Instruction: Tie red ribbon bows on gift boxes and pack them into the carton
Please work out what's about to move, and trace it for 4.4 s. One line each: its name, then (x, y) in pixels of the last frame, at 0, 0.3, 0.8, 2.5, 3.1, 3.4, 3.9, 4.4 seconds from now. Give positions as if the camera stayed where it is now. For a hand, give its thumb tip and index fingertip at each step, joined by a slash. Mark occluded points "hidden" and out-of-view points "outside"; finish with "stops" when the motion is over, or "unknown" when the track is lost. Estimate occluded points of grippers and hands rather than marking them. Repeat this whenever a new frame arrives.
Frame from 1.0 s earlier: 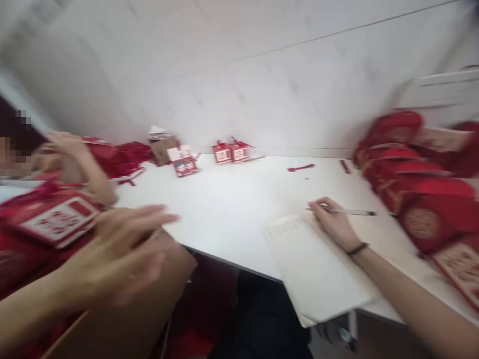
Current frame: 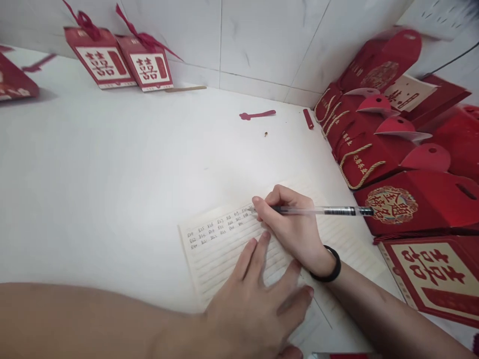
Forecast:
red gift box with cartoon wedding couple: (12, 80) (12, 80) (12, 80) (12, 80) (92, 91) (186, 127) (267, 185) (263, 190)
clear pen with black grip: (313, 210) (307, 209) (306, 207) (322, 176) (314, 174) (320, 182) (351, 233) (336, 217)
left hand: (302, 352)/(312, 289) (310, 358)/(314, 291) (311, 355)/(314, 291) unknown
right hand: (255, 198)/(271, 214) (254, 207)/(274, 223) (256, 208)/(275, 222) (279, 172)/(292, 189) (276, 171)/(286, 186) (285, 159)/(281, 176) (344, 167)/(366, 157) (325, 164)/(335, 169)

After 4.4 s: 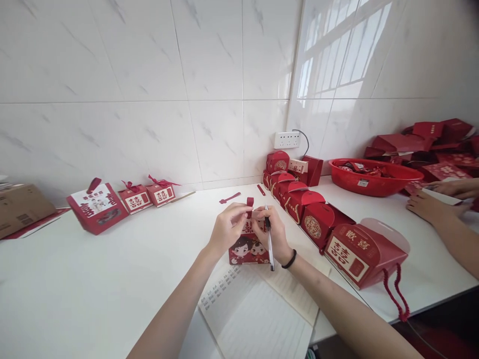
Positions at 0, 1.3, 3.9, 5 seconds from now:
red gift box with cartoon wedding couple: (249, 245) (250, 246) outside outside

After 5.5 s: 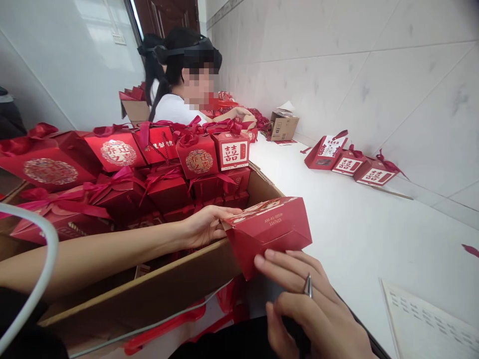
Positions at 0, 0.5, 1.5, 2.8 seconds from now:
clear pen with black grip: (308, 292) (285, 287) (285, 281) (270, 283)
right hand: (284, 297)/(279, 317) (267, 246)/(289, 240) (271, 242)/(291, 236) (232, 279)/(276, 247)

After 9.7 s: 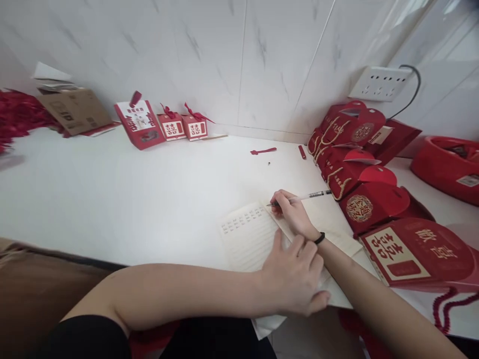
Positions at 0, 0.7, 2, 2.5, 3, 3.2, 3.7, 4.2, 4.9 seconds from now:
red gift box with white top and clear window: (140, 125) (140, 125) (140, 125) (140, 125) (140, 125) (140, 125) (139, 130) (253, 153) (264, 198)
clear pen with black grip: (302, 197) (300, 204) (302, 202) (315, 193) (308, 190) (307, 191) (303, 192) (313, 201) (300, 196)
left hand: (335, 296)/(315, 260) (300, 284)/(293, 250) (301, 285)/(293, 250) (299, 286)/(292, 250) (281, 246)/(281, 238) (236, 174)/(236, 165) (129, 123)/(131, 120) (234, 131)/(225, 133) (278, 157)/(282, 158)
right hand: (273, 192)/(273, 205) (268, 201)/(279, 211) (273, 203)/(283, 211) (287, 187)/(296, 200) (282, 181)/(285, 196) (281, 181)/(285, 198) (276, 185)/(283, 200) (304, 167)/(298, 170) (282, 165)/(287, 166)

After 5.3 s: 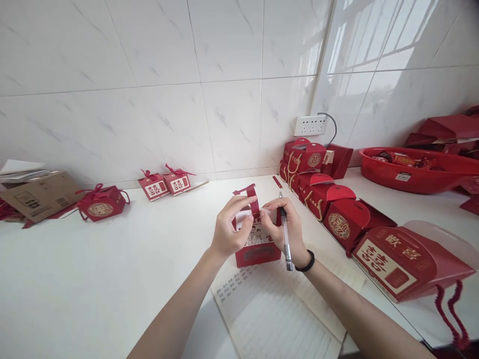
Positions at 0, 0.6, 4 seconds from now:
red gift box with white top and clear window: (257, 242) (256, 244) outside
left hand: (251, 215)/(259, 199) (248, 216)/(243, 195) unknown

